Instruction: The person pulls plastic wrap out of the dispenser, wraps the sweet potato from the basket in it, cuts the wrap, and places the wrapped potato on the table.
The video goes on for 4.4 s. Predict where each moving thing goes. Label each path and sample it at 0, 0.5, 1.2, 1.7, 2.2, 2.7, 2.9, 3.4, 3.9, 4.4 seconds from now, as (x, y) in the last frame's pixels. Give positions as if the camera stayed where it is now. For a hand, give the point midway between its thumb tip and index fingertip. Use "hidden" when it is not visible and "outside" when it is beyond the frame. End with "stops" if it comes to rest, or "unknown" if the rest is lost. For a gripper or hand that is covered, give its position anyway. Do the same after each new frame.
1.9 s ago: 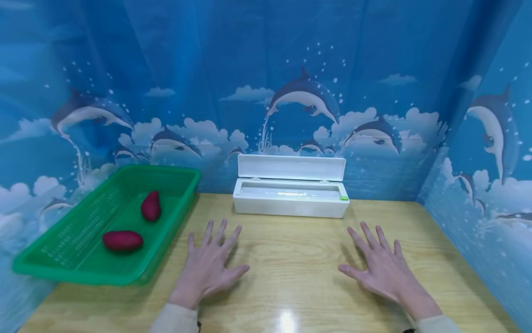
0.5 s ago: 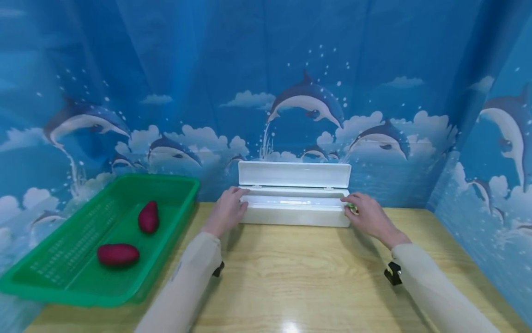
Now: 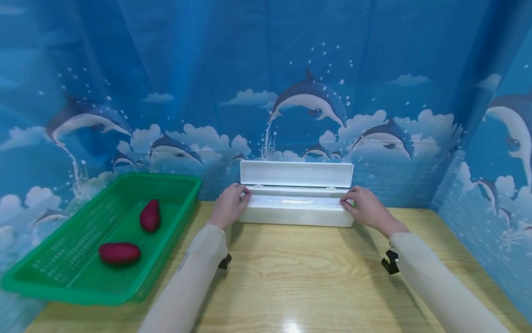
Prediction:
clear plastic wrap sheet: (295, 201) (296, 198) (295, 197) (294, 196) (295, 195) (296, 192) (296, 191) (296, 186) (297, 183) (297, 178)
left hand: (250, 195) (250, 187) (250, 185) (250, 186) (248, 180) (249, 173) (248, 170) (247, 164) (245, 156) (245, 148)
right hand: (341, 204) (342, 191) (338, 190) (340, 187) (341, 185) (344, 174) (345, 172) (347, 166) (349, 158) (351, 152)

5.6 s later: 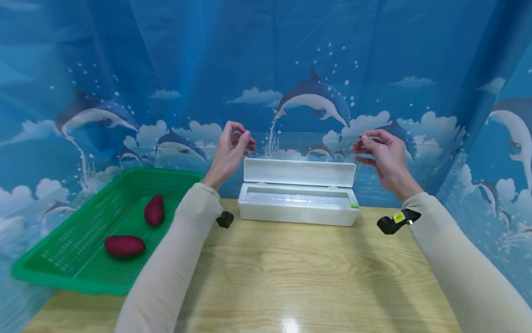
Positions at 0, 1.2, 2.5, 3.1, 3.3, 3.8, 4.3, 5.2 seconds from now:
clear plastic wrap sheet: (302, 167) (302, 165) (301, 238) (300, 252) stops
left hand: (247, 131) (242, 129) (246, 246) (257, 275) (255, 280) (250, 281) (247, 281) (242, 282)
right hand: (360, 136) (370, 134) (362, 257) (350, 277) (352, 287) (356, 290) (359, 290) (363, 271)

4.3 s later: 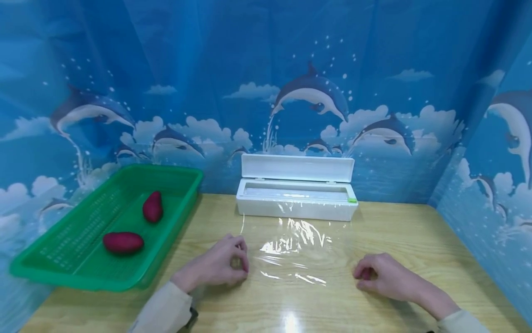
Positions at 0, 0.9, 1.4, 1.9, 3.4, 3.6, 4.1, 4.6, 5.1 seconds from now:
purple sweet potato: (153, 207) (153, 207) (153, 207) (153, 207) (156, 205) (158, 202) (156, 182) (167, 163) (200, 167)
left hand: (246, 276) (241, 277) (235, 258) (224, 231) (155, 199) (157, 200) (158, 185) (171, 169) (200, 176)
right hand: (356, 285) (360, 266) (340, 262) stops

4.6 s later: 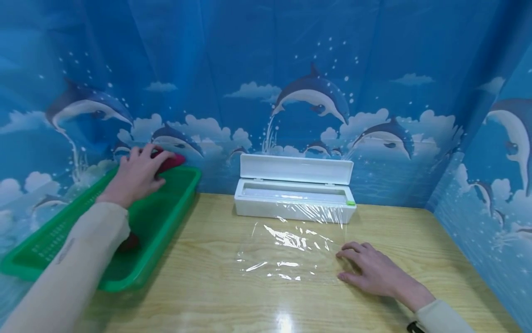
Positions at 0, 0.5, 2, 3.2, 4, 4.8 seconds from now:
purple sweet potato: (165, 161) (199, 166) (292, 242) (288, 242) stops
left hand: (169, 168) (199, 175) (293, 246) (284, 243) (243, 275) (244, 238)
right hand: (336, 266) (337, 266) (338, 265) (348, 273) (350, 280) (351, 250)

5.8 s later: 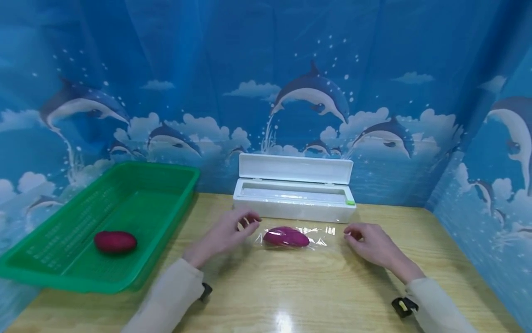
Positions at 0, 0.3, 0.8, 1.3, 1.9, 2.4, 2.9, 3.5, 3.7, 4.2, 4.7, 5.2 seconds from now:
purple sweet potato: (286, 237) (286, 236) (287, 235) (288, 230) (287, 224) (288, 224) (288, 235) (288, 230) stops
clear plastic wrap sheet: (295, 231) (297, 232) (292, 230) (292, 224) (290, 220) (291, 220) (295, 230) (269, 228) stops
left hand: (259, 223) (274, 237) (278, 237) (276, 229) (275, 222) (275, 224) (279, 226) (297, 213) (318, 205) (346, 200) (348, 203) (343, 202)
right hand: (345, 236) (334, 239) (296, 242) (298, 235) (296, 224) (302, 224) (348, 204) (346, 205) stops

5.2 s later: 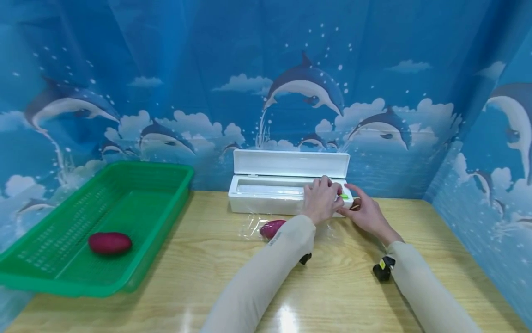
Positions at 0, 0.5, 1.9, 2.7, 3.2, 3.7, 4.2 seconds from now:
green cutter slider: (344, 196) (343, 196) (330, 195) (326, 195) (322, 195) (311, 196) (294, 196)
left hand: (340, 197) (339, 196) (326, 196) (330, 198) (326, 196) (311, 196) (296, 195)

